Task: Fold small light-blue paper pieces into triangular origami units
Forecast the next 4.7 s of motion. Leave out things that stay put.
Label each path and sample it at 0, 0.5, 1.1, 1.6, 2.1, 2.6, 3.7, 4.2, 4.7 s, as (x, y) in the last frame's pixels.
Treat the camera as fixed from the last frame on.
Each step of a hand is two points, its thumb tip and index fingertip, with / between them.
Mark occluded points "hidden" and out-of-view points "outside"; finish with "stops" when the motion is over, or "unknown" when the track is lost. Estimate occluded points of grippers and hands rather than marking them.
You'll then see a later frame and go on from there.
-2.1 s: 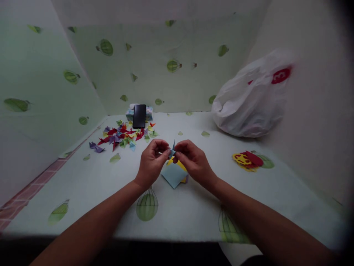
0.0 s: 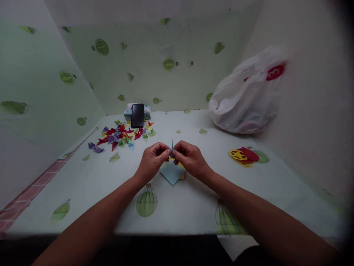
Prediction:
left hand: (172, 151)/(170, 153) (170, 150)/(170, 152) (170, 149)/(170, 153) (171, 148)/(170, 152) (173, 150)/(171, 151) (173, 152)/(172, 150) (171, 150)/(166, 147) (170, 150)/(169, 150) (174, 152)/(170, 151)
right hand: (171, 152)/(175, 156) (173, 151)/(173, 155) (172, 148)/(177, 148) (172, 149)/(174, 152) (171, 152)/(177, 155) (172, 152)/(176, 152) (171, 150)/(174, 154) (174, 149)/(173, 154) (172, 149)/(172, 150)

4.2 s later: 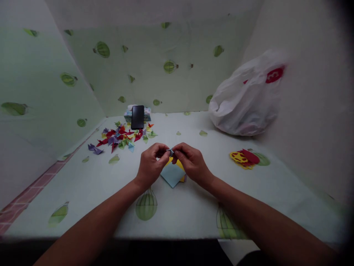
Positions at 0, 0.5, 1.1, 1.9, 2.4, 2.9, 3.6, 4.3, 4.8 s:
left hand: (170, 152)/(169, 152) (174, 154)/(170, 153) (176, 157)/(175, 157) (172, 152)/(169, 151) (171, 151)/(169, 151) (173, 153)/(169, 153) (175, 153)/(172, 153) (172, 151)/(172, 151) (171, 150)/(172, 152)
right hand: (174, 151)/(173, 156) (172, 151)/(172, 152) (175, 148)/(179, 150) (173, 152)/(177, 150) (173, 151)/(176, 150) (174, 151)/(179, 150) (173, 149)/(178, 151) (172, 150)/(175, 157) (172, 151)/(174, 158)

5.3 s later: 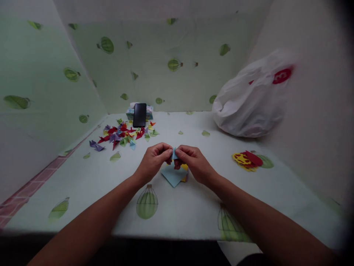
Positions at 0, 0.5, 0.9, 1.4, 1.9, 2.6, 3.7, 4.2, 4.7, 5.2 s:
right hand: (174, 150)/(175, 161) (173, 153)/(178, 163) (174, 154)/(180, 164) (171, 158)/(177, 164) (169, 158)/(175, 166) (170, 156)/(175, 163) (174, 151)/(178, 154) (175, 150)/(177, 157) stops

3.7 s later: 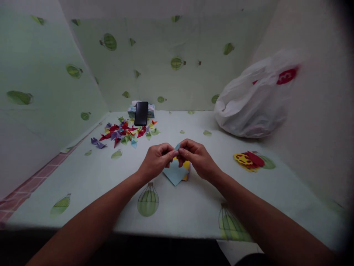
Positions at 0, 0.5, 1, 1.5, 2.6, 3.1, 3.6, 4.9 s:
left hand: (180, 151)/(174, 159) (177, 149)/(176, 149) (177, 150)/(175, 148) (178, 150)/(177, 147) (175, 150)/(174, 151) stops

